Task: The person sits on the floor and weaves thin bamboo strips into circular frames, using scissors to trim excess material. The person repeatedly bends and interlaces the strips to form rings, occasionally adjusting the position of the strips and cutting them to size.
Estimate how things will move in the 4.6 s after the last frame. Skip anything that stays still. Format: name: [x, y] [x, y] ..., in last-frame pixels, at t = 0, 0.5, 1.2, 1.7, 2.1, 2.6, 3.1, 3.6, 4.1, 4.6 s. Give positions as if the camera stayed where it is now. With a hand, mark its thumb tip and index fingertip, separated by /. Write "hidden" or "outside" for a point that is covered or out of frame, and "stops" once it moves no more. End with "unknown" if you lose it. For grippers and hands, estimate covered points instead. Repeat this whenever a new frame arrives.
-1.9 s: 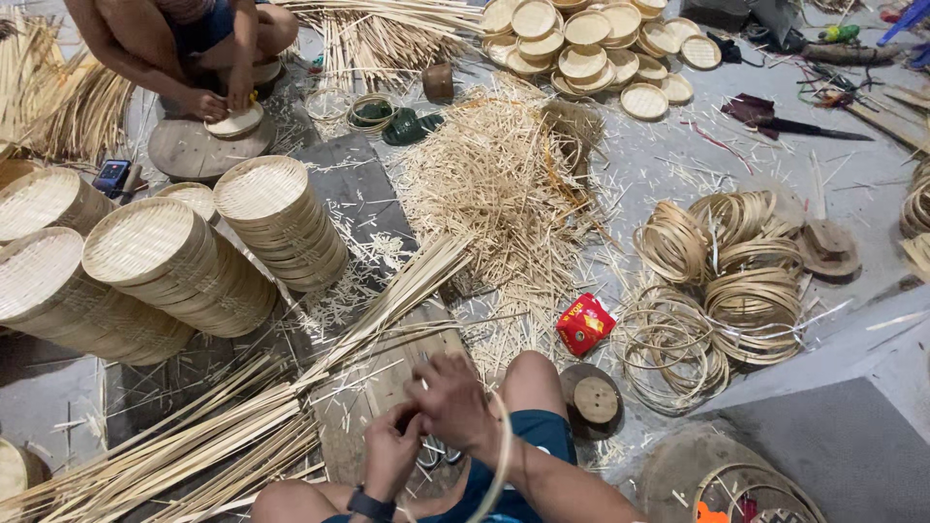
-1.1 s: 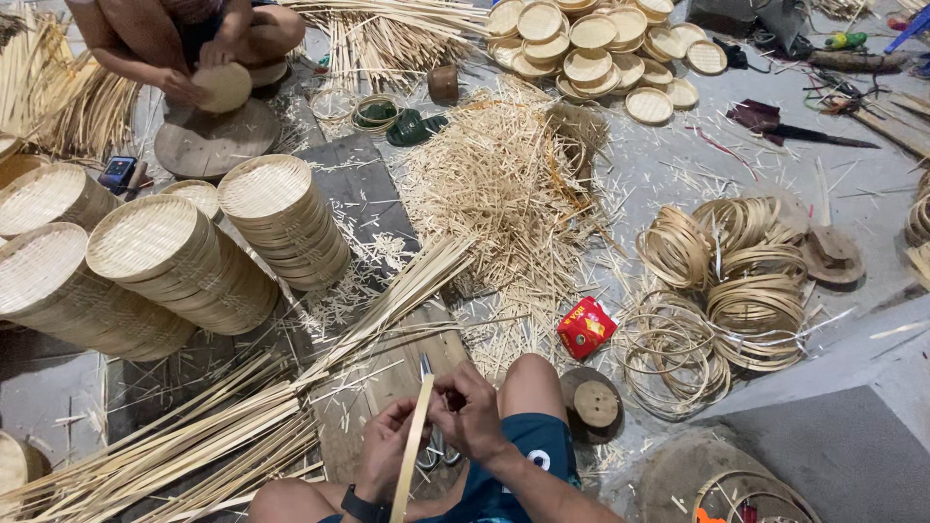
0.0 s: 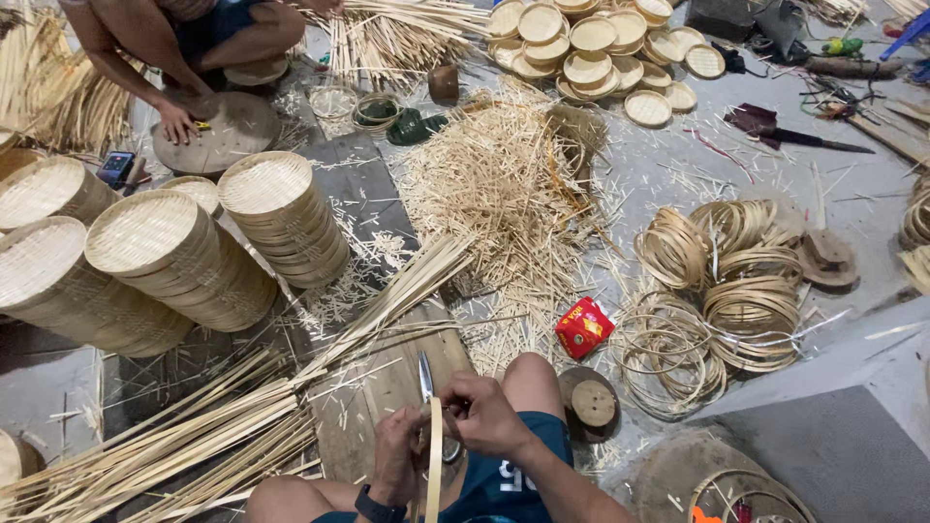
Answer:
bamboo strip ring: [433, 459] [433, 411] [475, 442] [353, 385] [322, 416] [319, 393] [339, 402] [317, 429] [395, 461] [403, 456]
metal scissors: [429, 395] [429, 395] [429, 395] [429, 395] [360, 372] [372, 405] [358, 414] [411, 385] [380, 390] [380, 390]
left hand: [422, 408]/[427, 424] [402, 401]/[397, 398] [441, 449]/[438, 439] [363, 415]/[354, 409] [290, 431]/[299, 417] [301, 429]/[298, 418] [327, 426]/[325, 416] [261, 438]/[271, 422] [337, 427]/[348, 424] [332, 394]/[362, 433]
right hand: [432, 422]/[441, 412] [475, 380]/[469, 393] [447, 462]/[466, 479] [442, 400]/[445, 415] [411, 436]/[424, 408] [430, 458]/[448, 446] [412, 467]/[426, 445] [407, 412]/[426, 406] [388, 401]/[381, 373] [367, 433]/[359, 423]

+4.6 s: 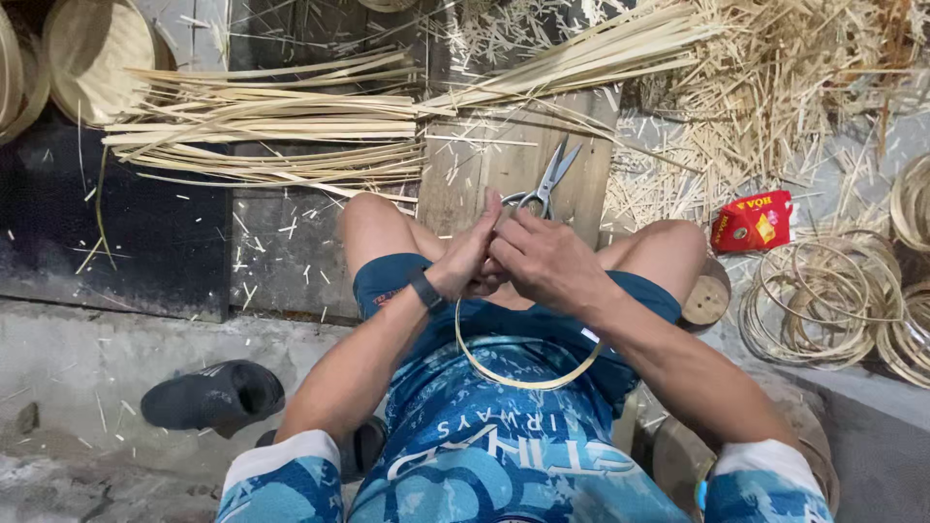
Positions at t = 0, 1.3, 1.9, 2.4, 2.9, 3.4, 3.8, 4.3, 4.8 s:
thin bamboo strip: hidden hidden hidden hidden [418, 267] [532, 293] [517, 361] [517, 360] [509, 334]
left hand: [483, 188]/[494, 245] [424, 223]/[440, 225] [382, 177]/[385, 163] [377, 142]/[376, 138] [476, 256]/[478, 246] [337, 243]/[325, 232] [442, 246]/[448, 256] [494, 260]/[505, 267] [534, 290]/[524, 301]
right hand: [505, 261]/[505, 250] [601, 190]/[590, 191] [532, 247]/[524, 243] [532, 250]/[524, 254] [599, 234]/[592, 232] [806, 275]/[776, 241] [609, 278]/[613, 299] [571, 285]/[579, 276] [555, 315]/[531, 299]

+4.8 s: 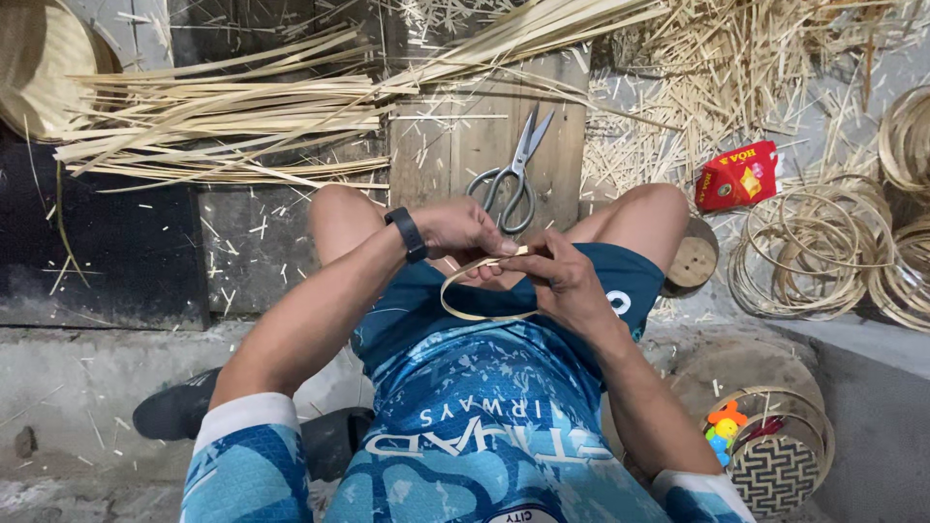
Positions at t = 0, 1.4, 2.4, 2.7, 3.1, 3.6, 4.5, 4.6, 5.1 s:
thin bamboo strip: [488, 298] [406, 188] [423, 136] [452, 156] [521, 211] [506, 218] [486, 206] [505, 183] [481, 214]
left hand: [511, 251]/[502, 263] [336, 188]/[355, 196] [410, 196]/[429, 192] [426, 204]/[442, 204] [478, 240]/[492, 240] [476, 221]/[486, 221] [472, 222]/[479, 227] [468, 223]/[478, 225] [481, 247]/[490, 240]
right hand: [533, 274]/[506, 260] [455, 118]/[444, 127] [452, 199]/[454, 192] [474, 219]/[477, 215] [489, 204]/[484, 202] [509, 262]/[511, 261] [498, 272]/[497, 266] [513, 239]/[507, 241] [507, 255]/[506, 240]

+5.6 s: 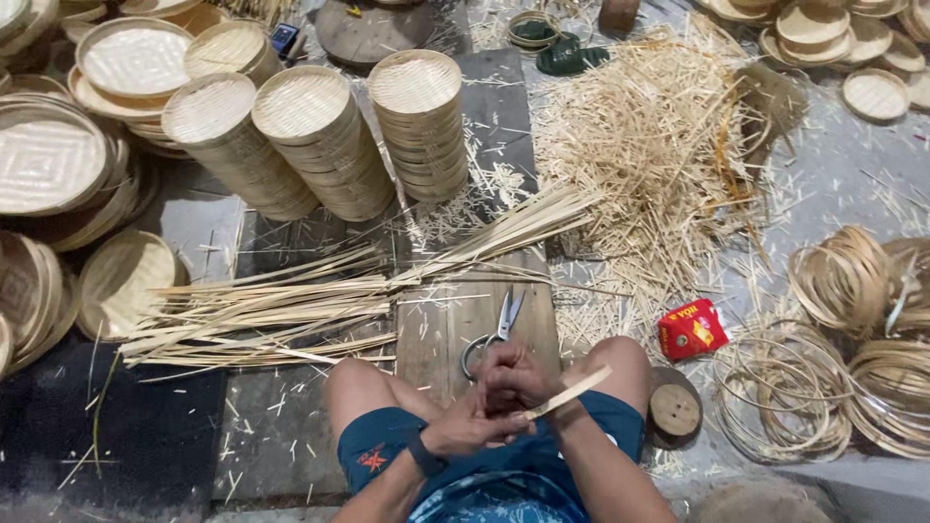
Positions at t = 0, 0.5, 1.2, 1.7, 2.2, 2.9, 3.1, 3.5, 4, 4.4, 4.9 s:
thin bamboo strip: [564, 394] [480, 318] [482, 302] [554, 328] [495, 303] [462, 372] [460, 382] [510, 371] [468, 289] [490, 299] [510, 404]
left hand: [516, 417]/[526, 407] [465, 351]/[473, 352] [469, 344]/[477, 333] [488, 349]/[486, 334] [463, 356]/[485, 358] [479, 339]/[483, 323] [478, 330]/[484, 332] [482, 311]/[473, 327] [516, 318]/[528, 297] [514, 317]/[512, 296] [479, 395]/[483, 384]
right hand: [489, 357]/[491, 370] [487, 376]/[483, 373] [484, 355]/[484, 351] [481, 329]/[475, 334] [489, 355]/[495, 348] [498, 321]/[501, 317] [488, 325]/[491, 318] [506, 318]/[510, 304] [541, 312]/[528, 331] [538, 308]/[536, 330] [489, 432]/[503, 454]

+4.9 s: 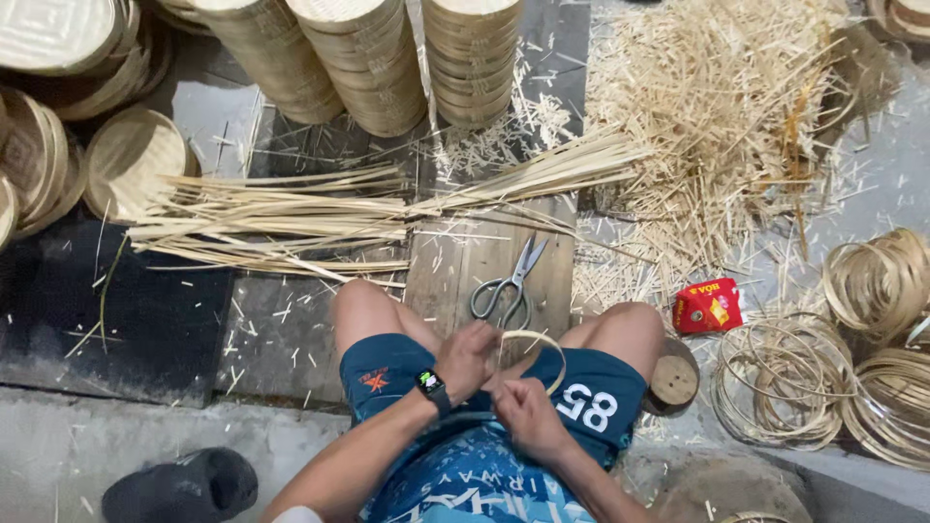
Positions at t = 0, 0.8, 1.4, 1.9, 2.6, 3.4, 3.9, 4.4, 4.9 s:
thin bamboo strip: [523, 366] [461, 278] [511, 420] [494, 411] hidden hidden hidden hidden hidden
left hand: [493, 351]/[499, 341] [447, 314]/[445, 303] [479, 296]/[478, 353] [473, 302]/[463, 338] [416, 275]/[418, 275] [361, 232]/[361, 228] [381, 220]/[380, 213] [393, 192]/[395, 191] [444, 276]/[441, 274]
right hand: [497, 389]/[507, 412] [607, 340]/[601, 333] [490, 357]/[491, 345] [477, 337]/[484, 324] [565, 209]/[560, 189] [520, 325]/[516, 333] [505, 321]/[500, 333] [502, 317]/[502, 329] [752, 311]/[763, 300]

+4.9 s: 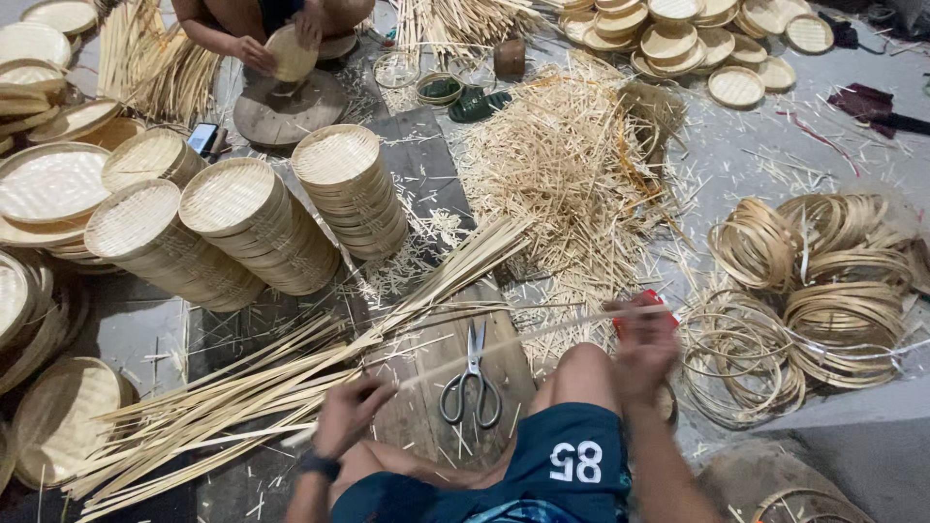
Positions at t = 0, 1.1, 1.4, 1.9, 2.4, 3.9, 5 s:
thin bamboo strip: [501, 344] [483, 500] [488, 499] [470, 475] [459, 435] [419, 294] [472, 348]
left hand: [391, 390]/[389, 389] [418, 428]/[406, 445] [415, 409]/[420, 419] [462, 433]/[461, 444] [451, 405]/[458, 411] [408, 343]/[419, 336] [445, 378]/[458, 384]
right hand: [629, 309]/[632, 297] [508, 410]/[522, 421] [503, 394]/[506, 392] [487, 443]/[470, 434] [468, 407]/[472, 377] [454, 344]/[456, 339] [480, 370]/[475, 376]

